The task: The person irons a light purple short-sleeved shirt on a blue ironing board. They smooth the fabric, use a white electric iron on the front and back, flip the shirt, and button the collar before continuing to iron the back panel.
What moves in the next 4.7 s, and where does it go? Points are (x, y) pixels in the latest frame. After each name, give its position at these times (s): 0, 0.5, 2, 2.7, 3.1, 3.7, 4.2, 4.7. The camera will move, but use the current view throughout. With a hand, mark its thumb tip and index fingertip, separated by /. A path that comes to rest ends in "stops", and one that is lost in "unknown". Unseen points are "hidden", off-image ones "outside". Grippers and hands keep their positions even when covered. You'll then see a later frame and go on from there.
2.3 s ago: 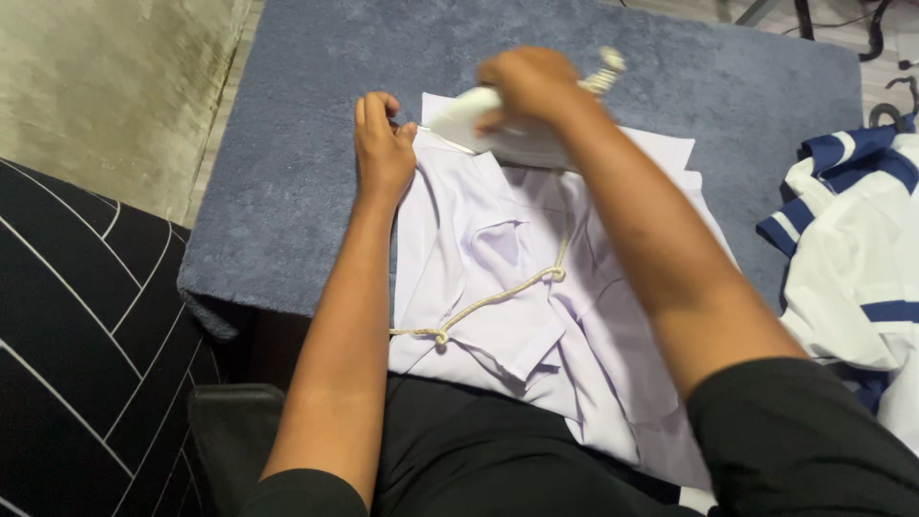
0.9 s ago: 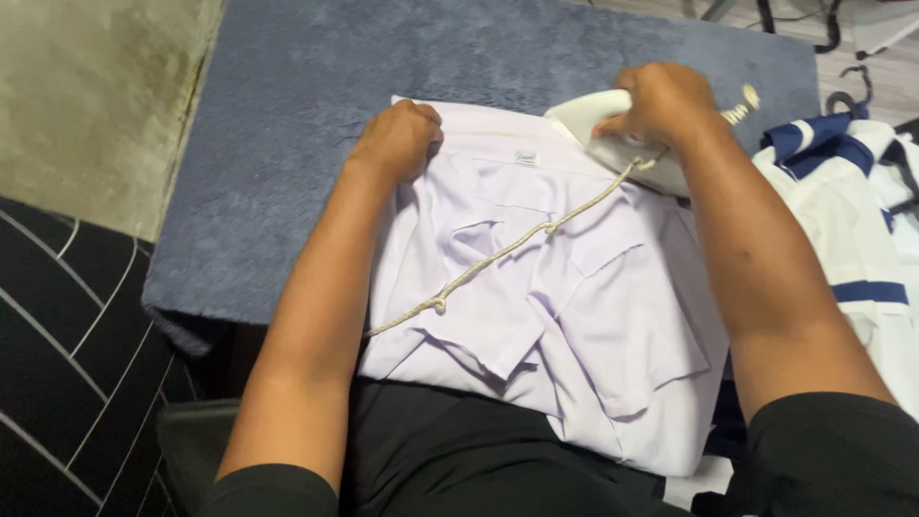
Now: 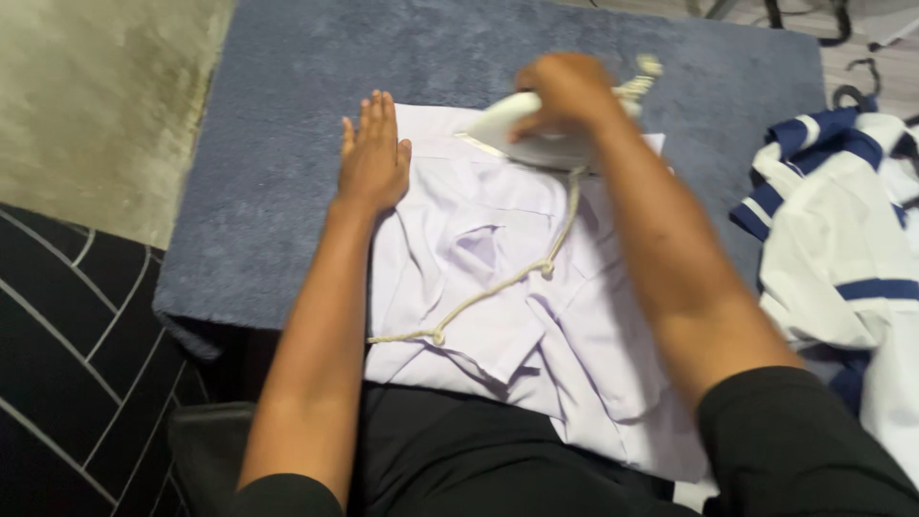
white electric iron: (543, 134) (600, 141) (481, 126) (479, 128) (451, 127) (672, 160) (434, 128) (263, 100)
light purple short-sleeved shirt: (524, 280) (531, 277) (529, 282) (525, 285) (518, 283) (556, 286) (521, 291) (529, 285)
left hand: (400, 140)/(382, 89) (376, 150)/(407, 110) (376, 149)/(370, 66) (375, 143)/(357, 68) (352, 149)/(325, 75) (450, 170)/(453, 127) (355, 154)/(323, 103) (418, 198)/(410, 180)
right hand: (516, 143)/(522, 104) (575, 148)/(588, 117) (460, 136)/(473, 97) (454, 142)/(469, 101) (432, 143)/(440, 100) (643, 168)/(665, 134) (410, 145)/(423, 101) (281, 95)/(291, 63)

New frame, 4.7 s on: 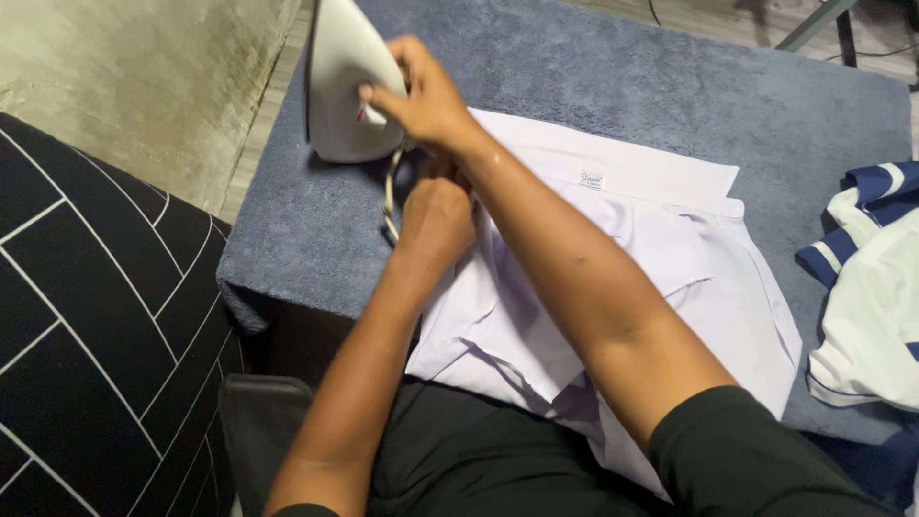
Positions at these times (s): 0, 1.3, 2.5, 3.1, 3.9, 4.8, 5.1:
white electric iron: (352, 89) (362, 106) stops
light purple short-sleeved shirt: (574, 294) (596, 234) (610, 265) (607, 266) (600, 245) (598, 255) (623, 268)
left hand: (472, 197)/(467, 179) (556, 194)/(545, 115) (537, 231)/(539, 223) (510, 138)/(504, 140) (437, 139)/(465, 90) (431, 145)/(424, 80) (519, 220)/(530, 189)

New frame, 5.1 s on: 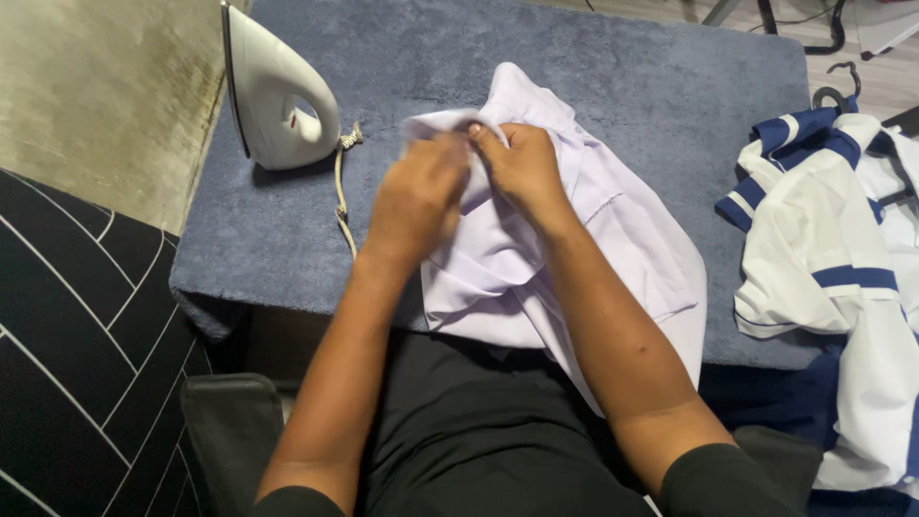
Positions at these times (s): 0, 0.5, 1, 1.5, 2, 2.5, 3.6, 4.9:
light purple short-sleeved shirt: (560, 237) (519, 225) (529, 223) (499, 226) (479, 224) (475, 233) (502, 243) (524, 243)
left hand: (457, 200)/(462, 169) (313, 150)/(299, 120) (530, 214)/(526, 186) (458, 148)/(485, 143) (458, 152)/(451, 145) (461, 214)/(437, 189) (489, 160)/(495, 143) (563, 174)/(577, 120)
right hand: (476, 127)/(482, 160) (508, 127)/(518, 121) (594, 176)/(614, 173) (531, 221)/(540, 179) (510, 307)/(498, 278) (482, 232)/(504, 204) (515, 194)/(523, 182) (589, 177)/(593, 172)

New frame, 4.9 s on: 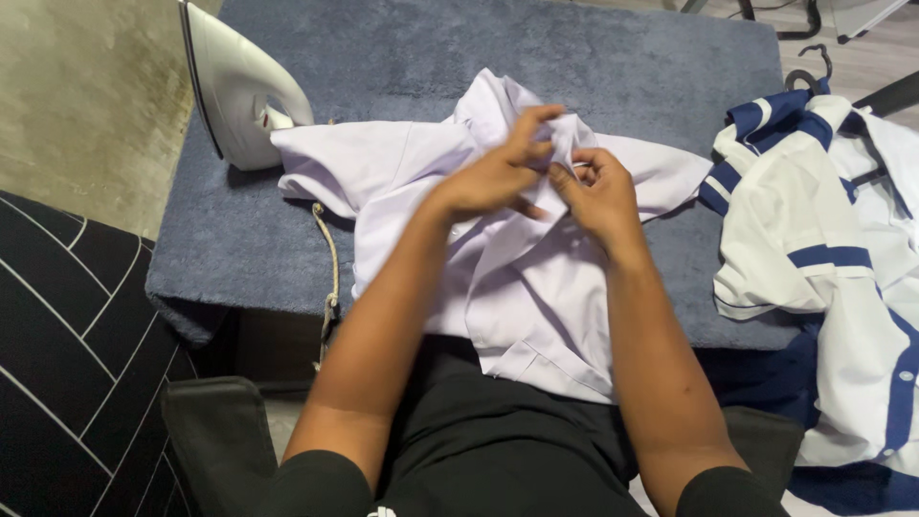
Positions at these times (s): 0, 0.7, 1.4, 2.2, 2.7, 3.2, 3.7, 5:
light purple short-sleeved shirt: (503, 237) (550, 183) (526, 215) (515, 219) stops
left hand: (537, 167)/(548, 112) (401, 28)/(382, 22) (455, 215)/(457, 199) (485, 185)/(474, 175) (500, 179)/(501, 178) (506, 176)/(507, 176) (507, 180)/(510, 174) (504, 170)/(507, 168)
right hand: (564, 169)/(568, 164) (644, 95)/(642, 109) (608, 93)/(601, 105) (507, 185)/(513, 181) (516, 174)/(515, 171) (518, 178)/(519, 168) (516, 176)/(519, 159) (507, 174)/(512, 156)

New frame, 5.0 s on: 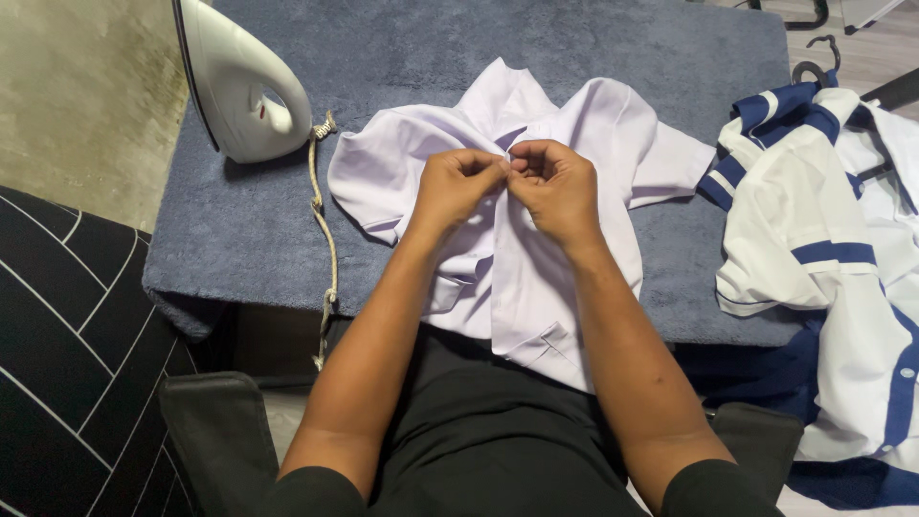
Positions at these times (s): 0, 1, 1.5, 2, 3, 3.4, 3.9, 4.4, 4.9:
light purple short-sleeved shirt: (511, 218) (525, 184) (520, 177) (512, 177) stops
left hand: (504, 166)/(508, 164) (495, 149)/(477, 63) (454, 225)/(451, 214) (473, 248)/(471, 246) (478, 233)/(470, 235) (481, 219)/(474, 220) (492, 197)/(488, 207) (494, 194)/(494, 207) (499, 192)/(501, 205)
right hand: (508, 170)/(513, 152) (614, 34)/(632, 6) (584, 200)/(562, 172) (522, 263)/(522, 227) (514, 233)/(515, 231) (519, 201)/(520, 206) (506, 194)/(507, 187) (504, 201)/(500, 191) (510, 195)/(503, 192)

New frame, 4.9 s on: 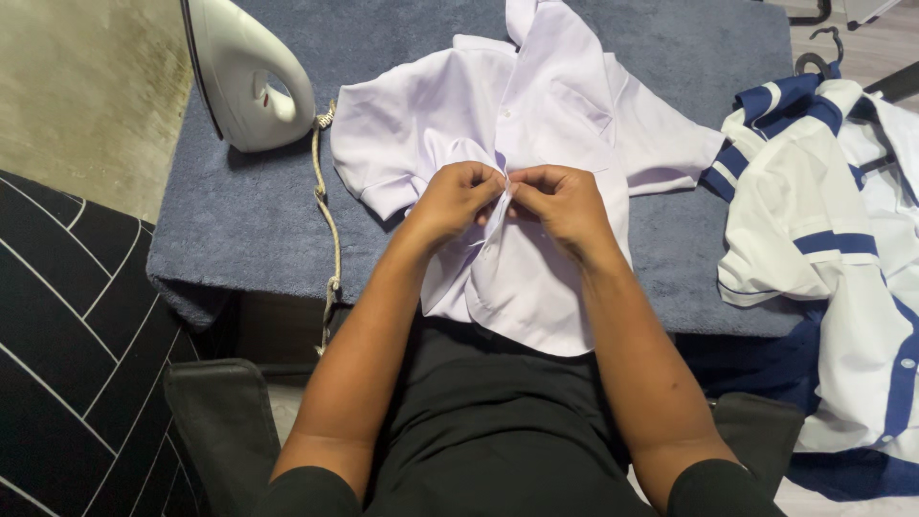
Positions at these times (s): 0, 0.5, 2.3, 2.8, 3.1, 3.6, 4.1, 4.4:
light purple short-sleeved shirt: (517, 172) (517, 169) (501, 197) (604, 12) (589, 7) (554, 121) (551, 89) (542, 98)
left hand: (504, 182)/(506, 195) (501, 167)/(506, 172) (502, 16)/outside unknown
right hand: (516, 185)/(508, 182) (508, 174)/(511, 169) (567, 251)/(568, 234) (725, 56)/(741, 40) (784, 50)/(789, 34) (628, 157)/(648, 147) (529, 157)/(547, 130) (512, 176)/(545, 143)

